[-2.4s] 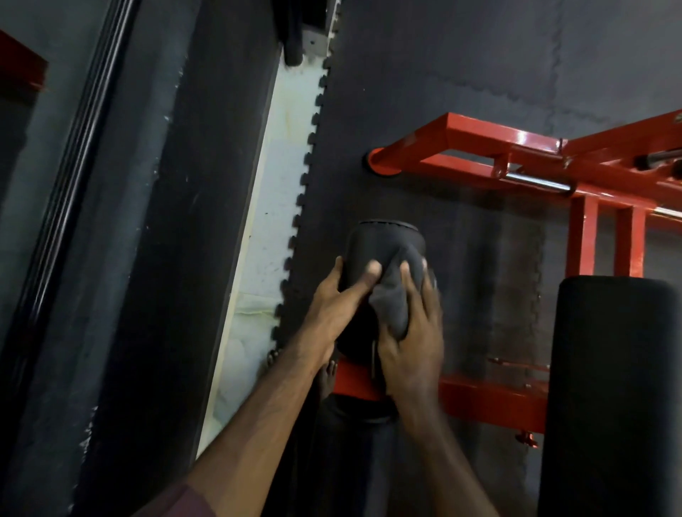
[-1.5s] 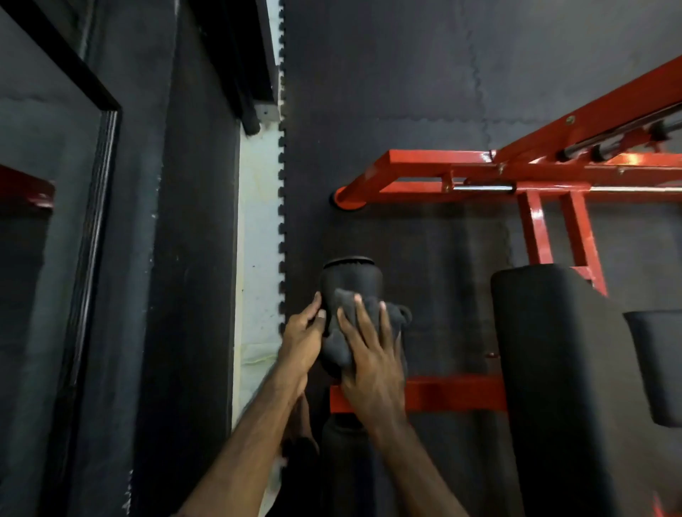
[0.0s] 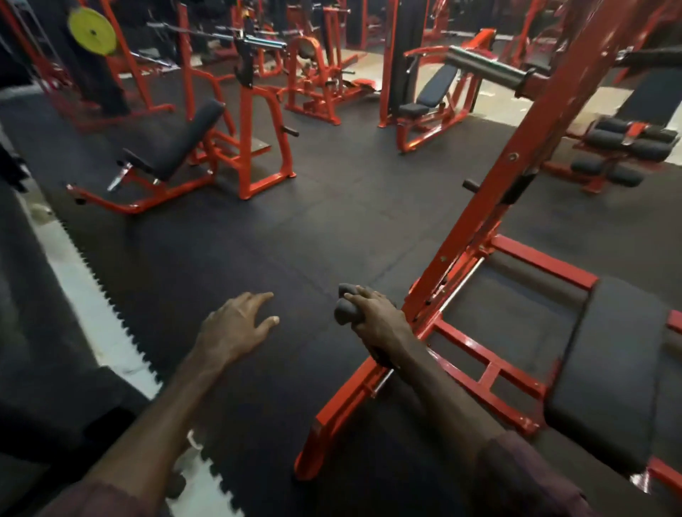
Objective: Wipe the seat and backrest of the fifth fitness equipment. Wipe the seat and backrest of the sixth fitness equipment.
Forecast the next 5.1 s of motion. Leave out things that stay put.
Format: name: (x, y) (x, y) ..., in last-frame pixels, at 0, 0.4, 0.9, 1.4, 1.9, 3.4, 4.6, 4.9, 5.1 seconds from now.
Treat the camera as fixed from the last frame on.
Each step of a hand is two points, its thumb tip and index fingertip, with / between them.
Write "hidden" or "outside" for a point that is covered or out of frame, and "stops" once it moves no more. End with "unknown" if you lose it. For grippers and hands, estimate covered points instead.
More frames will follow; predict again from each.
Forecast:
gray cleaning cloth: (350, 307) (349, 213) (357, 153) (402, 115) (451, 105) (645, 134) (619, 284) (620, 293) (627, 291)
keys with black and yellow strap: (380, 358) (362, 258) (352, 189) (396, 141) (438, 123) (605, 138) hidden hidden hidden
left hand: (279, 313)/(271, 288) (316, 205)/(318, 190) (332, 139)/(338, 130) (381, 98)/(387, 91) (432, 90)/(440, 86) (668, 110)/(678, 122) (649, 289)/(667, 300) stops
right hand: (357, 322)/(346, 294) (349, 227)/(351, 200) (352, 164)/(362, 147) (397, 120)/(407, 110) (445, 109)/(455, 103) (632, 135)/(652, 133) (612, 276)/(633, 285) (611, 284)/(637, 295) (618, 284)/(645, 292)

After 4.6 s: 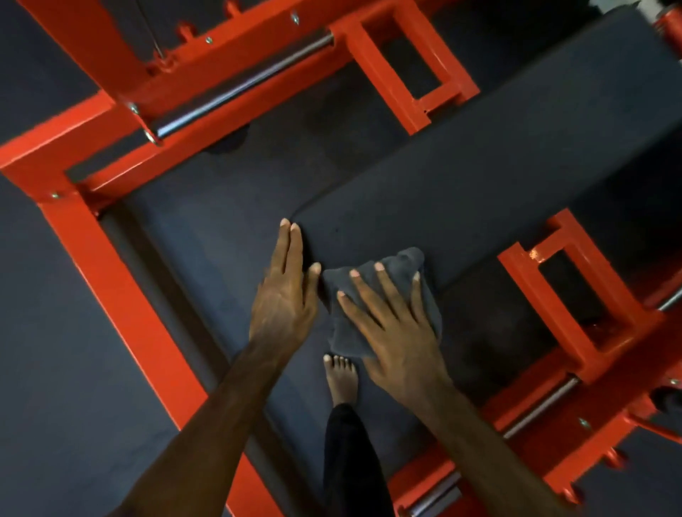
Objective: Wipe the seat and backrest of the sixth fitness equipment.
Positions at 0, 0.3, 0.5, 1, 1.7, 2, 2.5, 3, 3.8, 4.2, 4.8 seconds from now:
gray cleaning cloth: (378, 298) (389, 275) (365, 275) (378, 257) (350, 216) (344, 219) (355, 202) (385, 256) (381, 284) (398, 261) (441, 262)
left hand: (311, 264)/(290, 227) (313, 267)/(294, 228) (310, 265)/(293, 226) (303, 266)/(293, 229) (300, 268)/(289, 230) (299, 265)/(287, 228) (306, 263)/(290, 227) (309, 256)/(290, 224) (319, 219)/(312, 190) (339, 203)/(331, 175) (339, 204)/(334, 174)
right hand: (355, 333)/(344, 286) (362, 316)/(363, 255) (351, 309)/(334, 256) (349, 292)/(350, 239) (337, 244)/(328, 195) (334, 249)/(316, 204) (343, 231)/(332, 183) (358, 292)/(348, 240) (351, 302)/(353, 257) (385, 283)/(382, 236) (424, 282)/(415, 242)

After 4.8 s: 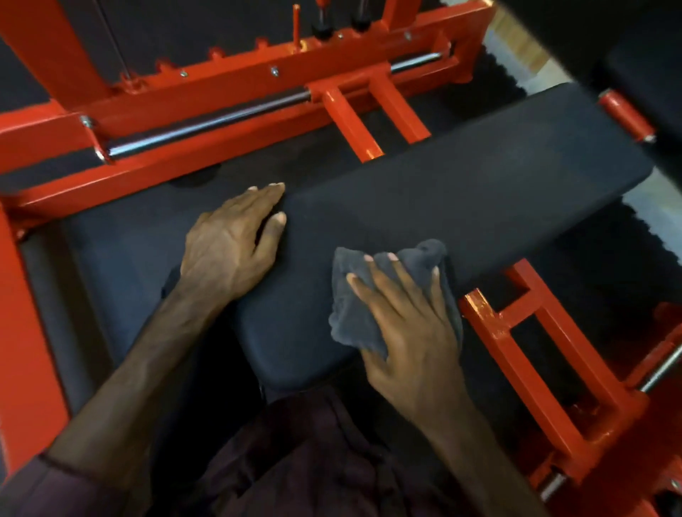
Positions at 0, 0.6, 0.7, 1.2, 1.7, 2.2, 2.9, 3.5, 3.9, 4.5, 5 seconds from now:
gray cleaning cloth: (392, 296) (408, 250) (400, 276) (352, 215) (351, 191) (368, 206) (401, 195) (407, 195) (433, 200) (451, 243) (484, 217)
left hand: (275, 216)/(275, 187) (274, 221)/(261, 196) (270, 221)/(259, 196) (266, 217)/(261, 193) (264, 218)/(260, 194) (266, 216)/(262, 194) (287, 198)/(283, 194) (330, 184)/(321, 177) (351, 176)/(341, 169) (368, 172)/(355, 164) (372, 167)/(363, 158)
right hand: (370, 321)/(361, 269) (389, 289)/(378, 236) (380, 318)/(361, 262) (341, 248)/(318, 200) (339, 223)/(320, 176) (350, 238)/(329, 189) (384, 228)/(373, 176) (386, 226)/(374, 178) (415, 227)/(402, 181) (431, 275)/(416, 225) (469, 243)/(463, 195)

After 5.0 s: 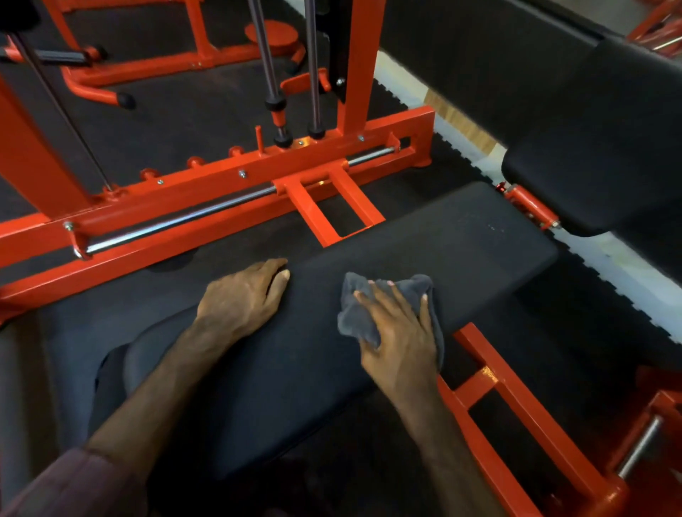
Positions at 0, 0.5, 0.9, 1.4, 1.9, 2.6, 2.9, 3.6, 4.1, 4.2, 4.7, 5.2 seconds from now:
gray cleaning cloth: (389, 312) (414, 319) (396, 301) (342, 283) (351, 248) (379, 261) (389, 263) (430, 296) (431, 291) (448, 282) (470, 301) (452, 285)
left hand: (286, 273)/(285, 261) (300, 266)/(299, 258) (297, 266)/(298, 260) (294, 265)/(294, 267) (294, 266)/(298, 257) (318, 257)/(318, 246) (323, 255)/(324, 245) (348, 246)/(345, 241) (364, 237)/(361, 234) (368, 236)/(365, 232) stops
right hand: (377, 337)/(370, 292) (392, 338)/(395, 296) (375, 319)/(378, 278) (325, 304)/(314, 264) (331, 263)/(327, 236) (360, 276)/(358, 240) (364, 282)/(359, 247) (397, 313)/(399, 272) (406, 308)/(406, 268) (427, 307)/(432, 265) (443, 319)/(452, 275) (432, 301)/(432, 260)

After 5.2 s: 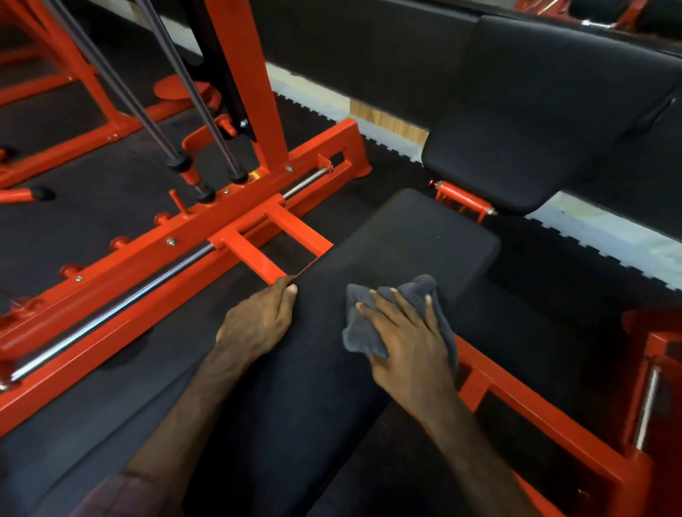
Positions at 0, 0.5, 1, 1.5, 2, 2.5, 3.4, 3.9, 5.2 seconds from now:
gray cleaning cloth: (395, 317) (371, 275) (358, 269) (367, 273) (355, 259) (373, 239) (409, 251) (431, 285) (452, 273)
left hand: (293, 288)/(295, 278) (293, 288)/(293, 284) (290, 290)/(292, 277) (290, 291)/(291, 278) (296, 285)/(294, 275) (315, 272)/(311, 266) (336, 260)/(327, 245) (343, 261)/(334, 235) (350, 255)/(342, 231)
right hand: (381, 340)/(368, 295) (356, 300)/(343, 263) (345, 301)/(335, 263) (352, 302)/(336, 267) (341, 279)/(326, 251) (358, 262)/(345, 235) (394, 281)/(385, 245) (409, 314)/(401, 268) (435, 290)/(432, 248)

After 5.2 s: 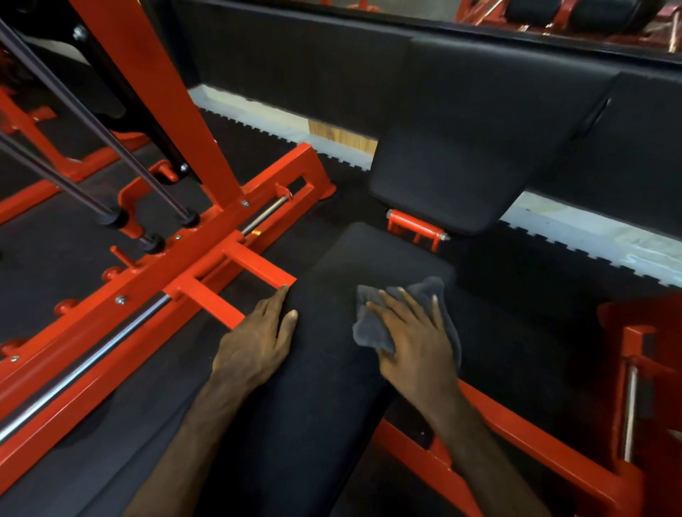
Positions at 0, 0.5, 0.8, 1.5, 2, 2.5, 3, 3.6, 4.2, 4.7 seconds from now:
gray cleaning cloth: (405, 316) (403, 281) (368, 279) (344, 262) (357, 237) (371, 231) (401, 244) (402, 350) (440, 247) (336, 216)
keys with black and yellow strap: hidden hidden hidden hidden hidden hidden hidden (372, 450) (455, 313) (383, 260)
left hand: (293, 311)/(285, 282) (294, 308)/(286, 279) (295, 305)/(287, 279) (297, 305)/(289, 279) (305, 299)/(294, 275) (313, 299)/(297, 273) (315, 297)/(296, 273) (318, 301)/(297, 272) (315, 302)/(296, 268) (313, 305)/(293, 269)
right hand: (389, 336)/(381, 291) (388, 300)/(378, 266) (353, 300)/(340, 265) (330, 288)/(315, 258) (352, 253)/(340, 230) (358, 245)/(351, 218) (394, 255)/(390, 223) (381, 363)/(412, 331) (423, 259)/(436, 252) (331, 236)/(347, 222)

